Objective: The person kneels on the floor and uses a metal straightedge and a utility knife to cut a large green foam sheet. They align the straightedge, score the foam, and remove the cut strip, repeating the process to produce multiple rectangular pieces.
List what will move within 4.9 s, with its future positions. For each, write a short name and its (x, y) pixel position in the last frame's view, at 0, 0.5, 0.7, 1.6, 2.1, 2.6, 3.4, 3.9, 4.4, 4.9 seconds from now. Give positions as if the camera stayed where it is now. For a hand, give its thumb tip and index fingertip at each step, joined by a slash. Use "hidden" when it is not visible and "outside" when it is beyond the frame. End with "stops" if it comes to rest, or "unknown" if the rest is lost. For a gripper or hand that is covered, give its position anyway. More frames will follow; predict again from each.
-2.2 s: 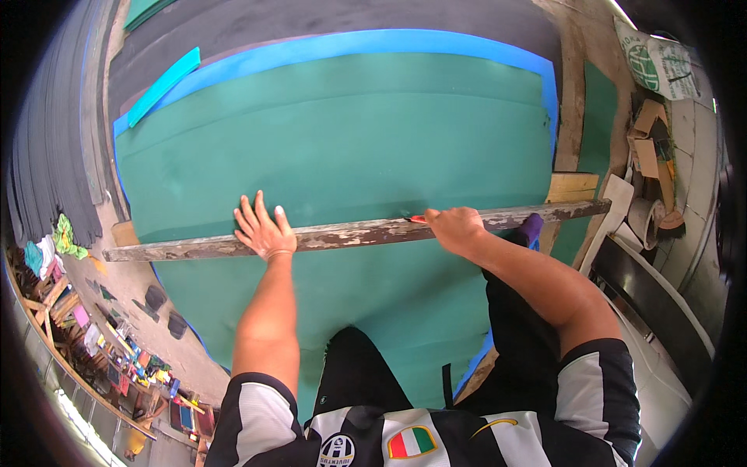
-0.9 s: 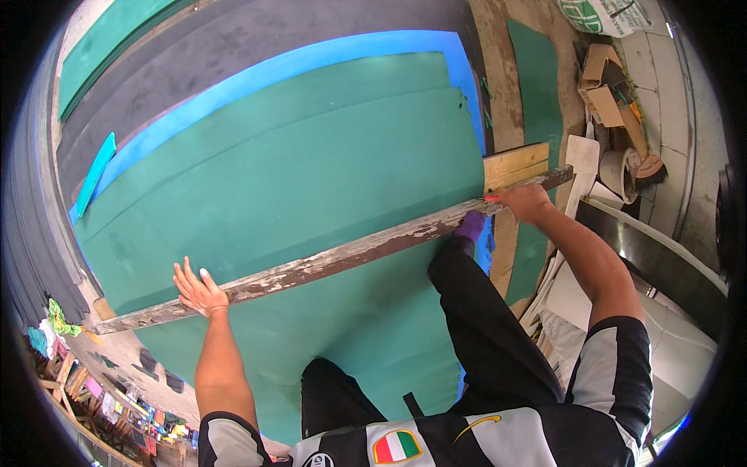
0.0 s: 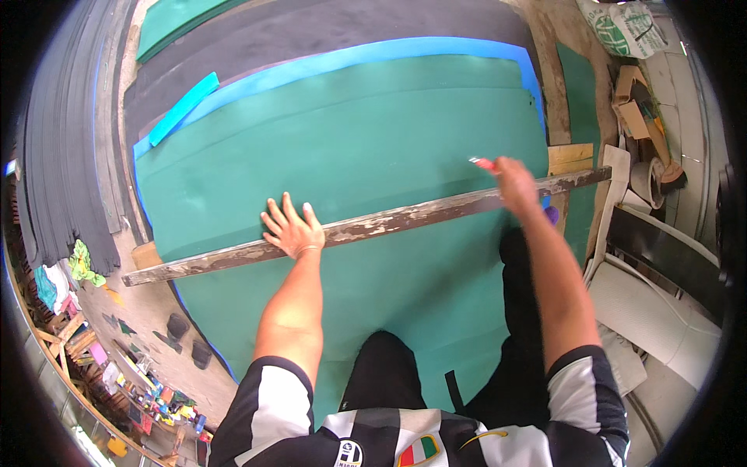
long worn metal straightedge: (371, 225) (352, 233) (349, 238) (331, 238) (339, 270) (327, 280) stops
red utility knife: (487, 165) (384, 207) (385, 211) (385, 209) (374, 252) (362, 262) stops
long green foam strip: (350, 140) (350, 140) (350, 140) (350, 140) (350, 140) (350, 140) (328, 100) (329, 94) (330, 92) (322, 101)
large green foam sheet: (379, 304) (379, 304) (379, 304) (379, 304) (379, 304) (379, 304) (355, 296) (352, 302) stops
left hand: (305, 205)/(284, 193) (310, 210)/(287, 196) (312, 215)/(288, 202) (341, 239)/(324, 219) (341, 258)/(325, 239) (315, 228)/(299, 204) (322, 238)/(313, 230) (302, 216)/(294, 204) (246, 199)/(249, 183) (211, 213)/(212, 197)
right hand: (503, 175)/(501, 170) (403, 208)/(400, 201) (404, 215)/(401, 206) (400, 200)/(402, 195) (383, 239)/(390, 227) (356, 222)/(361, 207) (341, 205)/(335, 176) (345, 188)/(330, 174) (361, 178)/(346, 164) (428, 160)/(410, 142)

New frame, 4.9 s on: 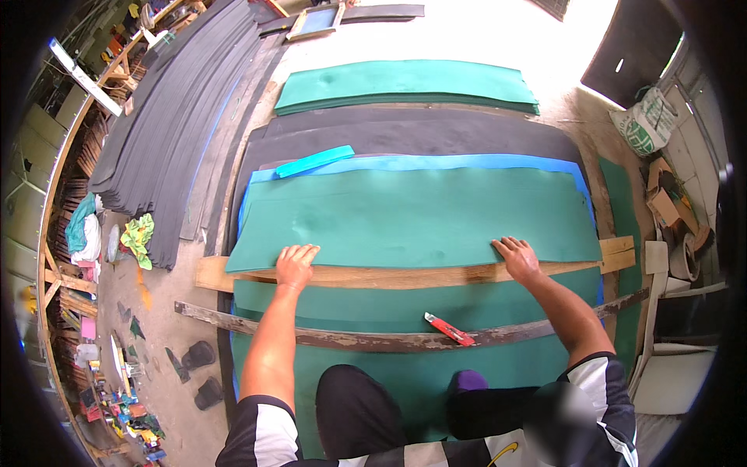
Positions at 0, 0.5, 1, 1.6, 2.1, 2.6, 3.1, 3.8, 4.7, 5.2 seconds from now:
long green foam strip: (411, 216) (354, 150) (391, 35) outside (410, 58) (416, 73) (419, 71) (409, 72) (396, 73) (401, 76)
left hand: (307, 262)/(316, 246) (246, 195)/(257, 185) (256, 96)/(269, 87) (291, 44)/(303, 32) (312, 107)/(325, 98) (313, 120)/(324, 110) (314, 116)/(324, 106) (319, 125)/(328, 107) (391, 131)/(396, 104) (393, 134)/(393, 105)
right hand: (509, 253)/(496, 237) (528, 182)/(511, 171) (557, 120)/(540, 94) (529, 39)/(516, 27) (497, 102)/(488, 93) (489, 113)/(485, 106) (490, 108)/(488, 105) (492, 118)/(488, 114) (416, 91)/(420, 81) (399, 81)/(411, 84)

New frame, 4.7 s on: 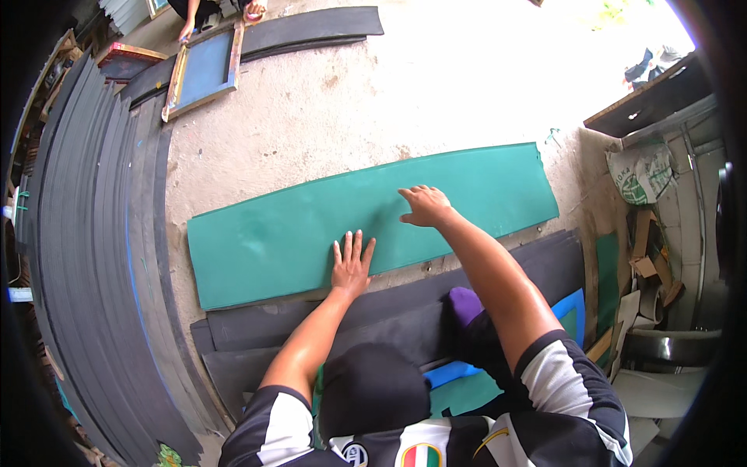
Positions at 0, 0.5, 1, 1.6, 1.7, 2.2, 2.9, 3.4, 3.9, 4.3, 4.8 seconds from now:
long green foam strip: (376, 218) (381, 225) (388, 226) (407, 219) (408, 218) (407, 217) (371, 225) (359, 226) stops
left hand: (371, 278)/(372, 239) (377, 286)/(369, 243) (377, 289)/(370, 248) (374, 280)/(364, 240) (372, 279)/(363, 240) (369, 280)/(361, 241) (372, 284)/(369, 241) (374, 288)/(370, 243) (357, 291)/(357, 253) (355, 290)/(353, 252) (354, 292)/(351, 251)
right hand: (402, 219)/(402, 188) (366, 184)/(381, 177) (379, 194)/(383, 166) (498, 230)/(510, 241) (498, 231)/(508, 240) (499, 229)/(512, 230) (386, 195)/(393, 165) (371, 191)/(376, 173) (361, 191)/(359, 175) (361, 181)/(363, 178) (355, 189)/(354, 178)

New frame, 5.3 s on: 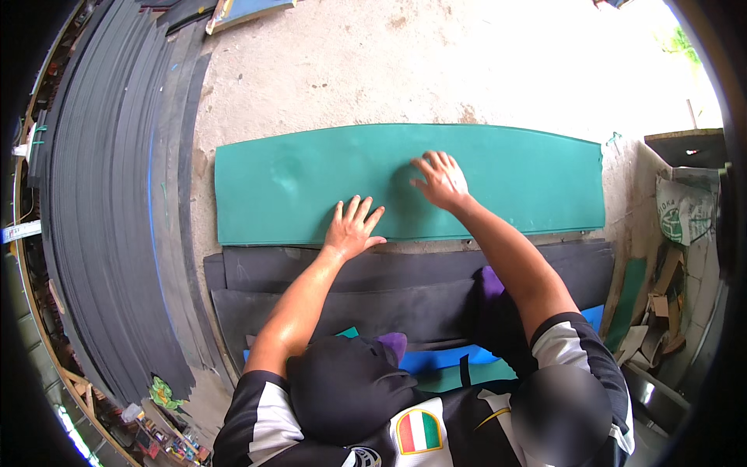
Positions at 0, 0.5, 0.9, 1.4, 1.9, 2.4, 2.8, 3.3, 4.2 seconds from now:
long green foam strip: (406, 183) (419, 166) (421, 172) (433, 171) (440, 179) (431, 182) (429, 183) (421, 195) (424, 190)
left hand: (382, 241)/(380, 207) (382, 217)/(370, 213) (379, 230)/(375, 210) (364, 222)/(376, 201) (361, 221)/(375, 202) (357, 247)/(366, 214) (378, 227)/(372, 180) (353, 184)/(346, 137) (351, 154)/(346, 127)
right hand: (415, 183)/(415, 159) (444, 221)/(438, 202) (438, 224)/(427, 206) (440, 217)/(437, 201) (480, 216)/(479, 194) (476, 241)/(470, 209) (469, 185)/(476, 160) (459, 163)/(462, 138) (458, 143)/(462, 131)

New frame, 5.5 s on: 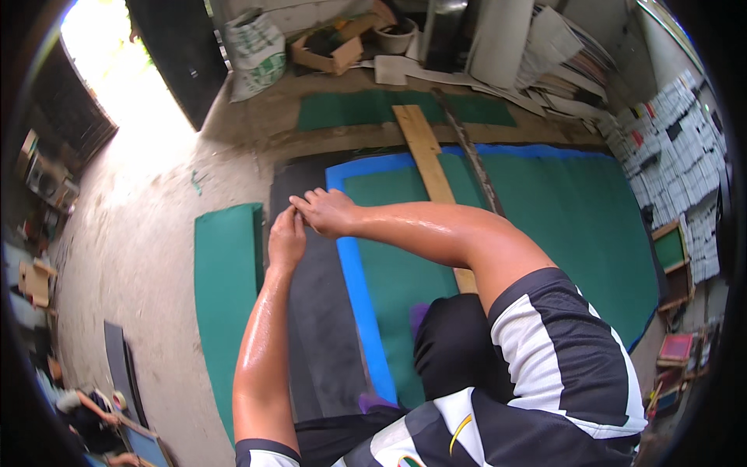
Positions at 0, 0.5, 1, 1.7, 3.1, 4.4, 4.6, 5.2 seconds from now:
long worn metal straightedge: (476, 163) (476, 163) (476, 163) (546, 265) (564, 300) stops
large green foam sheet: (566, 228) (566, 228) (566, 228) (566, 228) (566, 228) (546, 291) (549, 298) (541, 298)
left hand: (299, 214)/(297, 206) (433, 233)/(433, 212) (472, 282)/(479, 265) (457, 278)/(469, 262) (461, 276)/(476, 259) (445, 239)/(461, 244) (438, 235)/(457, 245) (418, 235)/(441, 248)
right hand: (310, 221)/(296, 198) (434, 226)/(440, 204) (493, 289)/(512, 277) (501, 334)/(516, 322) (480, 345)/(504, 339) (483, 384)/(495, 373) (481, 403)/(495, 392) (474, 410)/(488, 399)

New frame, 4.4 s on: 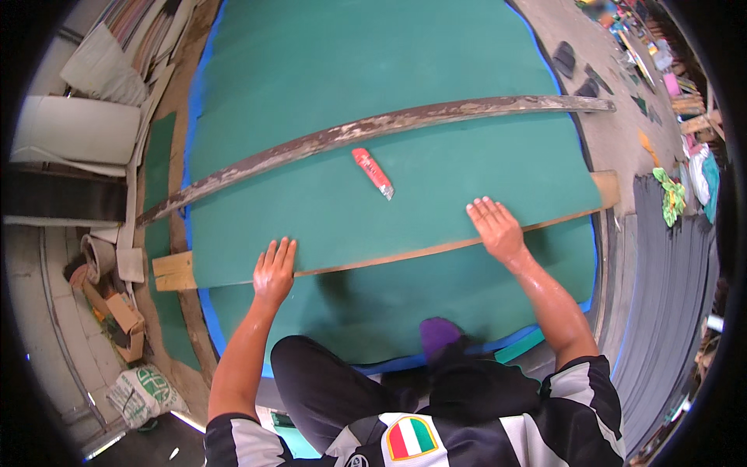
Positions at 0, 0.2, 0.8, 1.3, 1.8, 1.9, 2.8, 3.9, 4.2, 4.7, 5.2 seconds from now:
long worn metal straightedge: (362, 130) (362, 130) (362, 130) (362, 130) (365, 153) (364, 148) (399, 120) stops
large green foam sheet: (373, 99) (386, 90) (386, 96) (370, 118) stops
small teal foam template: (519, 346) (519, 346) (519, 346) (519, 346) (519, 346) (519, 346) (519, 346) (519, 346) (536, 319) (539, 254) (386, 203)
left hand: (286, 258)/(293, 238) (284, 261)/(295, 238) (283, 288)/(298, 261) (315, 309)/(330, 269) (352, 304)/(374, 278) (351, 304)/(373, 278) (346, 306)/(356, 272) (492, 301)/(508, 282) (517, 311)/(529, 294) (518, 227)/(511, 219) (351, 221)/(351, 219)
right hand: (483, 222)/(473, 205) (509, 222)/(499, 201) (515, 237)/(506, 216) (478, 220)/(478, 187) (423, 158)/(411, 139) (422, 151)/(409, 132) (491, 266)/(481, 251) (522, 296)/(548, 295) (514, 307)/(535, 315) (512, 282)/(541, 258) (426, 208)/(422, 144)

